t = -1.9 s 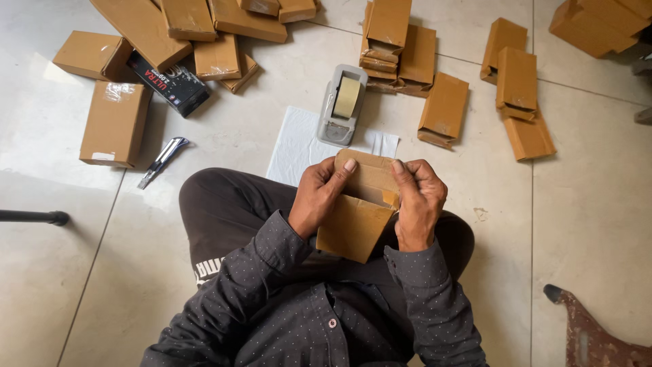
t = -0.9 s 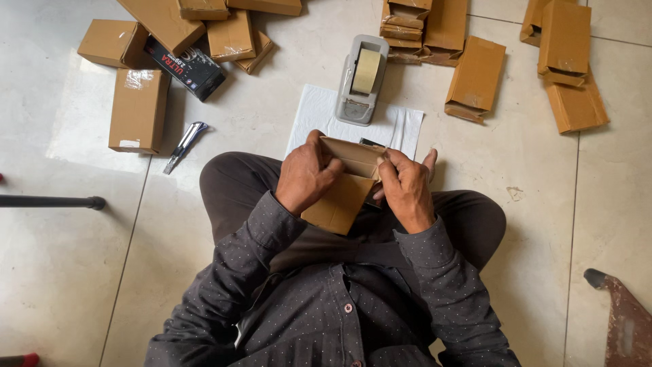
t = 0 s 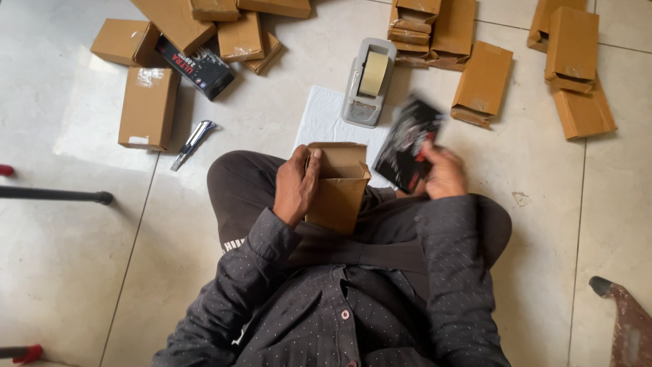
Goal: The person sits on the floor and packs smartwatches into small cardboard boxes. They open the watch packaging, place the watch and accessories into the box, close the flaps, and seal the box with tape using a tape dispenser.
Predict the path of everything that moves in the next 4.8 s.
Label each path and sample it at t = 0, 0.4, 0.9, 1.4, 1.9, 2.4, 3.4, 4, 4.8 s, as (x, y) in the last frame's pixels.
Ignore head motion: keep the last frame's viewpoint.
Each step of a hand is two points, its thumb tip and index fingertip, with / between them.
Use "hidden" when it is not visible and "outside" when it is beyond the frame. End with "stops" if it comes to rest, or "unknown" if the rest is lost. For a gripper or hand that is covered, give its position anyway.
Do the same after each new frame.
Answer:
small brown cardboard mailer box: (335, 190) (348, 203) (343, 204) (343, 190) (346, 190) (349, 190) (344, 188) (336, 184) (331, 187)
black Ultra smartwatch box: (407, 144) (403, 127) (357, 154) (348, 160) (356, 157) hidden hidden hidden hidden
left hand: (318, 149)/(310, 163) (326, 146)/(338, 147) (322, 143)/(339, 146) (329, 156)/(316, 141) (334, 162)/(332, 151) (340, 149)/(328, 140) (346, 159)/(342, 148) (340, 153)/(333, 145) (339, 156)/(334, 151)
right hand: (426, 143)/(422, 142) (408, 150)/(422, 126) (382, 160)/(411, 116) (368, 179)/(381, 160) (365, 170)/(373, 142) (376, 151)/(369, 147) (363, 161)/(361, 151) (355, 152)/(355, 137) (357, 152)/(349, 150)

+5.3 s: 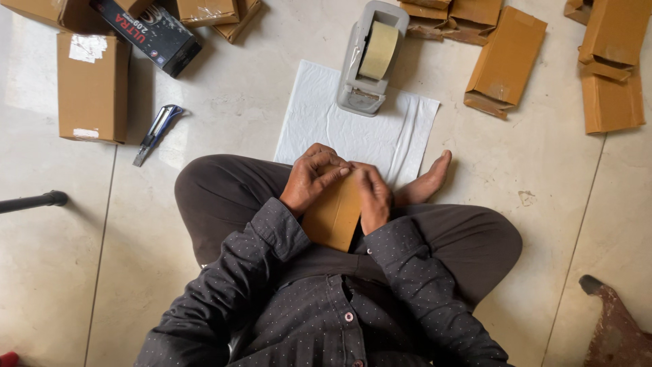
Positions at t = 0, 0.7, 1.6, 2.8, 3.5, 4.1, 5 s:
small brown cardboard mailer box: (334, 209) (343, 201) (350, 179) (307, 213) (397, 232) (404, 256) (413, 260)
strip of clear tape: hidden hidden (359, 127) (369, 159) (405, 227) (419, 250) (420, 258)
left hand: (346, 173)/(347, 167) (354, 160)/(351, 148) (352, 134)/(349, 119) (307, 173)/(300, 153) (389, 247)/(376, 238) (404, 273)/(395, 273) (408, 280)/(418, 267)
right hand: (357, 173)/(347, 168) (383, 108)/(391, 103) (366, 123)/(369, 129) (381, 135)/(382, 148) (422, 229)/(421, 245) (423, 266)/(432, 284) (419, 271)/(416, 279)

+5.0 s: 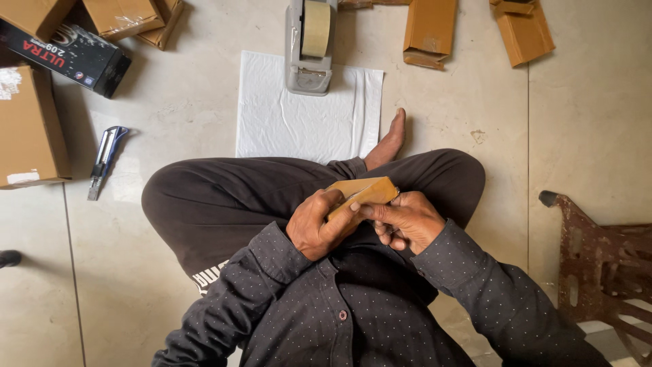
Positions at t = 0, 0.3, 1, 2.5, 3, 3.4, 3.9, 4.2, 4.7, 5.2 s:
small brown cardboard mailer box: (359, 197) (355, 187) (317, 188) (313, 140) (302, 131) stops
left hand: (360, 218)/(360, 198) (329, 229)/(357, 167) (336, 174)/(301, 167) (270, 121)/(263, 108) (281, 127)/(253, 107) (260, 114)/(249, 121) (286, 122)/(261, 107) (293, 119)/(263, 113) (288, 115)/(268, 115) (291, 117)/(270, 120)
right hand: (366, 206)/(368, 216) (355, 197)/(360, 203) (333, 210)/(332, 209) (356, 109)/(346, 114) (311, 131)/(347, 111) (330, 121)/(340, 118) (296, 134)/(333, 112) (301, 127)/(330, 110) (309, 122)/(327, 115) (302, 123)/(326, 114)

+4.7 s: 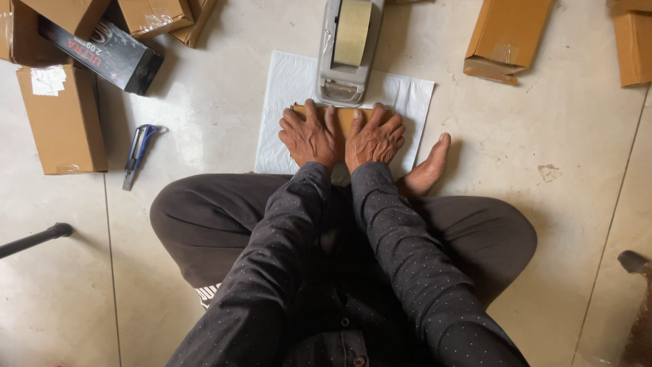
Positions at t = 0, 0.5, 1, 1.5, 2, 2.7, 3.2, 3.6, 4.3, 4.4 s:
left hand: (332, 108)/(311, 105) (336, 109)/(313, 110) (328, 104)/(312, 107) (324, 110)/(291, 106) (319, 114)/(299, 109) (338, 136)/(286, 121) (333, 114)/(294, 93) (321, 107)/(299, 102) (309, 101)/(303, 110) (302, 101)/(290, 106)
right hand: (357, 115)/(379, 108) (348, 116)/(378, 108) (359, 112)/(376, 106) (360, 111)/(391, 113) (374, 110)/(387, 109) (359, 135)/(409, 113) (344, 122)/(380, 96) (355, 113)/(376, 98) (358, 110)/(370, 113) (364, 109)/(380, 110)

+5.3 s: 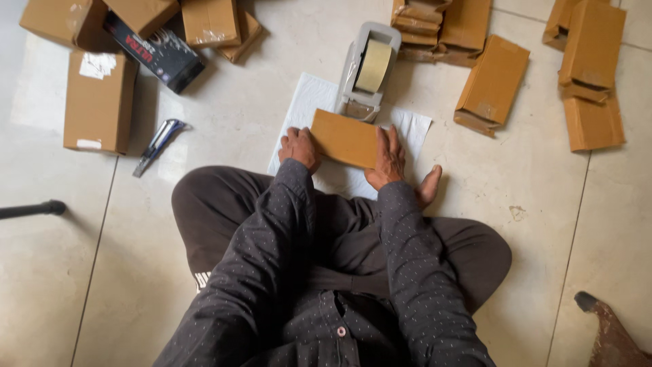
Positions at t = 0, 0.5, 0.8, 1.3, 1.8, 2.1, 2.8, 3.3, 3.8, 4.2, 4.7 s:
small brown cardboard mailer box: (345, 140) (348, 143) (348, 145) (346, 142) (347, 146) (354, 155) (343, 161) outside hidden hidden hidden
black Ultra smartwatch box with lift-off lid: (156, 53) (156, 53) (156, 53) (156, 53) (156, 53) (156, 53) (156, 53) (156, 53) (156, 53) (156, 53) (181, 38)
left hand: (311, 149)/(308, 127) (342, 132)/(313, 137) (344, 126)/(327, 116) (341, 123)/(325, 122) (331, 121)/(324, 120) (324, 117)/(307, 115) (335, 181)/(326, 170) outside (351, 167)/(353, 164) (350, 157)/(349, 156) (226, 61)/(158, 56)
right hand: (372, 168)/(384, 125) (347, 139)/(383, 126) (361, 134)/(374, 130) (354, 133)/(373, 130) (360, 131)/(373, 128) (356, 154)/(381, 143) (395, 167)/(377, 175) (355, 187)/(364, 187) (346, 184)/(356, 181) stops

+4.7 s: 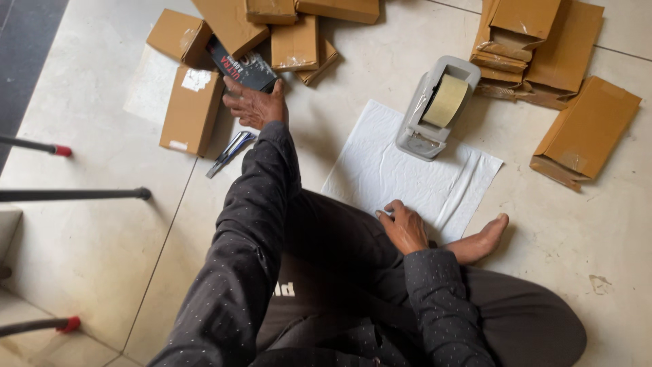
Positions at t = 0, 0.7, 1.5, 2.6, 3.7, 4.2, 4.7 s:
black Ultra smartwatch box with lift-off lid: (242, 67) (265, 91) (287, 127) (396, 184) (410, 184) (374, 185) (343, 152)
white tray with smartwatch and charger: hidden hidden hidden (406, 189) hidden (391, 191) (403, 194)
left hand: (280, 87)/(223, 81) (306, 113)/(258, 101) (301, 144)/(314, 143) (397, 194)/(391, 178) (414, 212)/(402, 196) (382, 181)/(384, 157) (355, 149)/(341, 128)
right hand: (378, 213)/(388, 210) (375, 215)/(383, 216) (388, 195)/(386, 204) (413, 181)/(411, 157) (413, 196)/(391, 177) (424, 188)/(405, 185) (419, 195)/(414, 185)

